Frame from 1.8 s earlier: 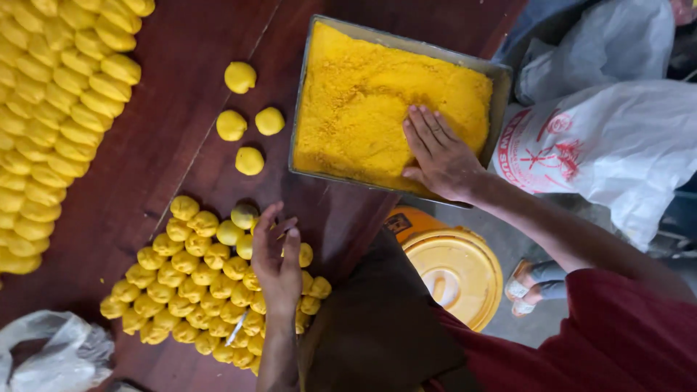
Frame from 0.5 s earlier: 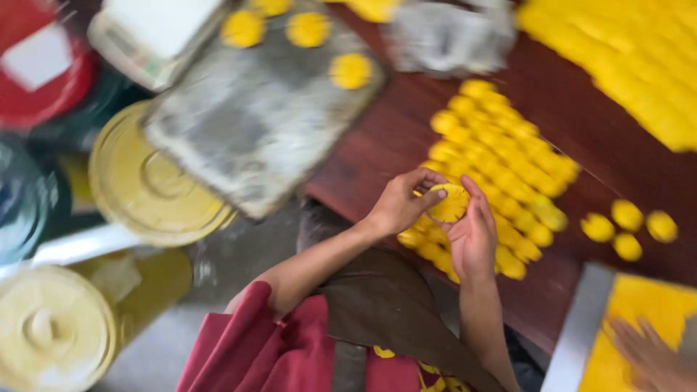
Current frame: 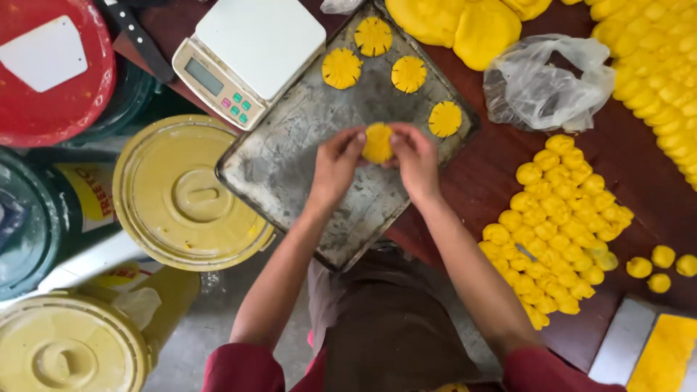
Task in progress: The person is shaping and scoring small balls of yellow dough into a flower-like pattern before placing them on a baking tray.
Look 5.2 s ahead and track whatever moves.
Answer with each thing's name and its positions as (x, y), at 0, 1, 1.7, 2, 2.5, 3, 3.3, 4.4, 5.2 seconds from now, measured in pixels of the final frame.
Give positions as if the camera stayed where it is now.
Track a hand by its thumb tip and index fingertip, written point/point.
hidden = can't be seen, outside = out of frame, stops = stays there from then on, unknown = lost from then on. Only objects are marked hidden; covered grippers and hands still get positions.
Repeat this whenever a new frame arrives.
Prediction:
yellow dough piece: (378, 144) (380, 100) (366, 103) stops
yellow dough piece: (497, 234) (497, 234) (497, 234) (500, 242) (495, 235) (476, 209) (464, 205) (457, 200) (462, 215)
left hand: (361, 137)/(367, 131) (379, 130)/(391, 94) (486, 233)/(497, 218) (509, 253)/(511, 245) (486, 236)/(516, 232) (475, 213)/(485, 199) (462, 216)/(474, 199) (453, 203)/(464, 193) (466, 216)/(477, 201)
right hand: (394, 137)/(388, 129) (428, 159)/(433, 143) (596, 314)/(602, 306) (594, 313)/(600, 306) (539, 286)/(546, 279) (493, 232)/(504, 218) (474, 220)/(482, 204) (463, 216)/(474, 205) (472, 222)/(480, 216)

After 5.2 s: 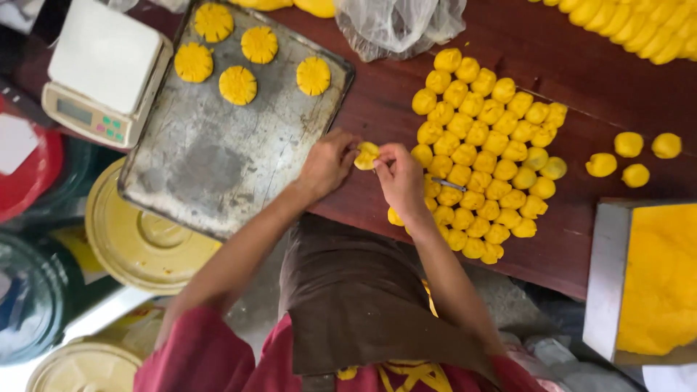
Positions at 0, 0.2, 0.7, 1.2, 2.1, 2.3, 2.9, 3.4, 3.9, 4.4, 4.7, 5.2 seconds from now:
yellow dough piece: (366, 156) (363, 148) (343, 156) (366, 156) (360, 151) (368, 154) (381, 168) (360, 147) (393, 162) (378, 149) (384, 149) (390, 166)
small thin metal blade: (448, 184) (448, 184) (443, 178) (438, 171) hidden hidden (392, 167) (400, 174) (426, 176) (399, 162) (431, 174) (430, 169)
left hand: (358, 154)/(363, 135) (356, 143)/(360, 136) (298, 149)/(301, 131) (354, 157)/(359, 147) (374, 201)/(370, 155) (367, 155)/(363, 124) (378, 164)/(380, 152) (362, 150)/(368, 129) (402, 169)/(402, 144) (384, 156)/(390, 133) (392, 154)/(403, 122) (402, 175)/(412, 133)
right hand: (374, 159)/(379, 150) (369, 144)/(372, 141) (326, 96)/(356, 62) (442, 181)/(446, 167) (437, 169)/(438, 163) (451, 171)/(454, 165) (401, 180)/(397, 172) (399, 181)/(401, 176) (441, 187)/(443, 182) (414, 170)/(409, 164) (446, 181)/(444, 177) (447, 176)/(445, 172)

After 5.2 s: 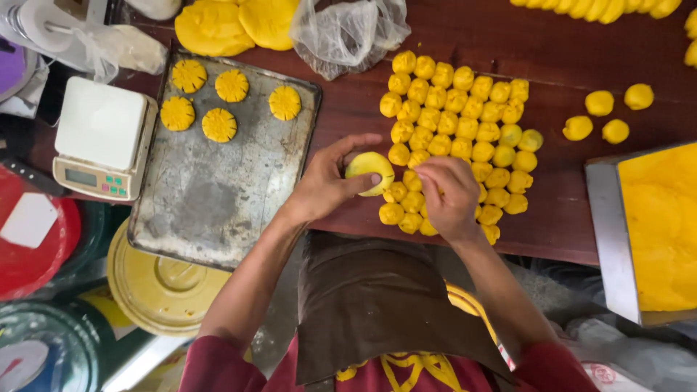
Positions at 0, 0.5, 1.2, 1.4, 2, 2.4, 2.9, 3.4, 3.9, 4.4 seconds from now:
yellow dough piece: (369, 173) (348, 163) (358, 175) (348, 170) (362, 179) (348, 187) (346, 178) (373, 183) (355, 174) (360, 179)
small thin metal blade: (412, 170) (388, 166) (397, 179) (364, 174) (399, 178) (389, 188) (358, 180) (385, 183) (387, 176) (403, 183)
left hand: (379, 178)/(381, 139) (351, 163)/(365, 146) (366, 174)/(367, 146) (357, 168)/(361, 142) (368, 177)/(378, 159) (355, 188)/(358, 159) (350, 177)/(360, 147) (378, 184)/(385, 157) (357, 173)/(369, 155) (363, 181)/(365, 161)
right hand: (423, 172)/(419, 168) (399, 170)/(397, 165) (411, 180)/(406, 178) (378, 177)/(372, 173) (413, 180)/(410, 177) (397, 186)/(395, 183) (372, 180)/(365, 178) (399, 183)/(396, 182) (396, 176)/(392, 173) (413, 180)/(410, 179)

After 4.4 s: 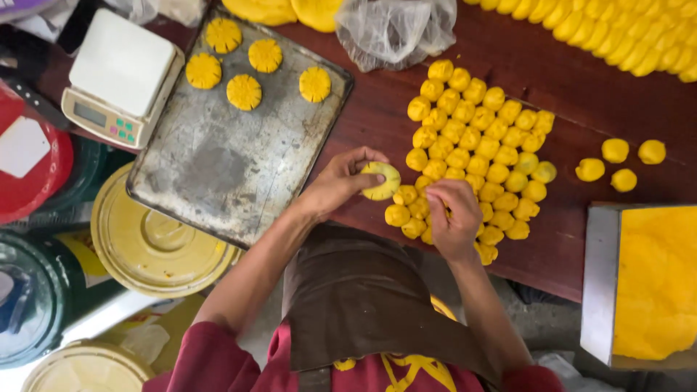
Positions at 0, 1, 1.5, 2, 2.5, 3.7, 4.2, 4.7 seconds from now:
yellow dough piece: (379, 181) (379, 187) (382, 176) (455, 217) outside (690, 298) (591, 222) (561, 230)
small thin metal blade: (423, 193) (397, 187) (406, 182) (414, 178) (421, 175) stops
left hand: (383, 184)/(388, 164) (387, 189)/(397, 156) (380, 183)/(391, 163) (442, 211)/(450, 195) (521, 221)/(522, 200) (576, 221)/(585, 198) (593, 243)/(618, 227) (565, 211)/(569, 207)
right hand: (433, 192)/(431, 191) (410, 188)/(407, 186) (416, 185)/(423, 173) (445, 223)/(454, 216) outside outside/(686, 286) (628, 246)/(576, 212) (600, 262)/(557, 214)

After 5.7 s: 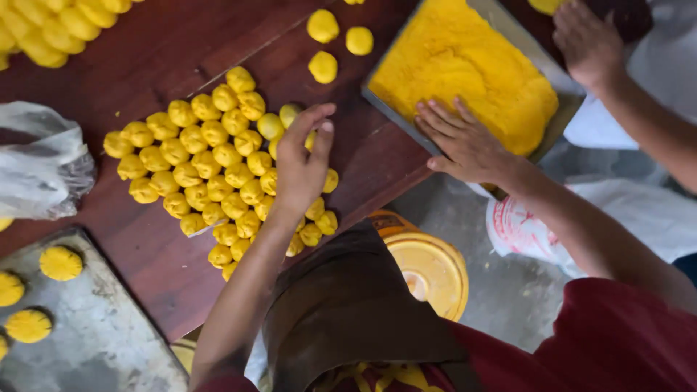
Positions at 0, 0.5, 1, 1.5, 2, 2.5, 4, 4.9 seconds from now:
yellow dough piece: (378, 156) (416, 138) (218, 236) (99, 306) (55, 321) (79, 302) (84, 297) (84, 297)
yellow dough piece: (220, 256) (220, 256) (220, 256) (220, 256) (220, 256) (220, 256) (176, 276) (181, 272)
left hand: (326, 127)/(329, 111) (357, 153)/(357, 133) (218, 232)/(212, 224) (99, 307)/(95, 301) (56, 343)/(34, 328) (71, 315)/(54, 304) (157, 300)/(140, 287) (160, 296)/(154, 287)
right hand: (426, 163)/(418, 117) (500, 118)/(414, 116) (237, 210)/(216, 202) (104, 298)/(102, 285) (99, 297)/(91, 276) (96, 290)/(98, 279) (153, 304)/(136, 289) (170, 283)/(166, 277)

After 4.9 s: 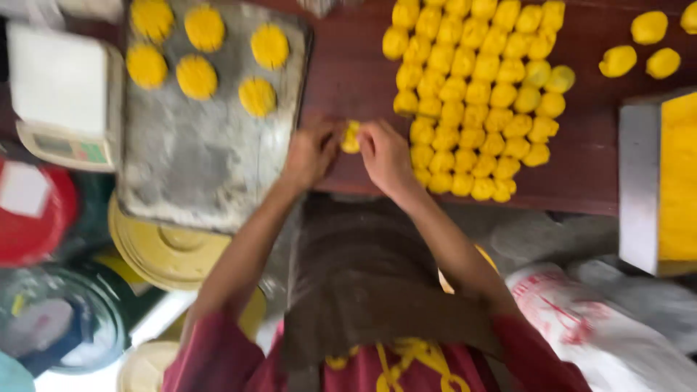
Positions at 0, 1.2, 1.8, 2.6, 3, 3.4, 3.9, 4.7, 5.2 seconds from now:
yellow dough piece: (351, 137) (359, 140) (342, 132) (368, 124) (355, 106) (360, 107) (371, 111) (358, 113) (376, 141)
small thin metal blade: (419, 115) hidden hidden (392, 125) (414, 105) (368, 121) (437, 124) (395, 115) (418, 128)
left hand: (341, 143)/(344, 132) (344, 143)/(347, 135) (372, 174)/(354, 130) (369, 123)/(370, 109) (343, 100)/(350, 88) (351, 109)/(352, 83) (378, 109)/(368, 71) (344, 107)/(356, 91) (381, 138)/(382, 100)
right hand: (366, 138)/(368, 131) (416, 118)/(422, 109) (441, 112)/(445, 107) (394, 134)/(392, 128) (418, 117)/(420, 109) (381, 123)/(375, 117) (447, 130)/(446, 123) (404, 120)/(399, 113) (430, 132)/(427, 129)

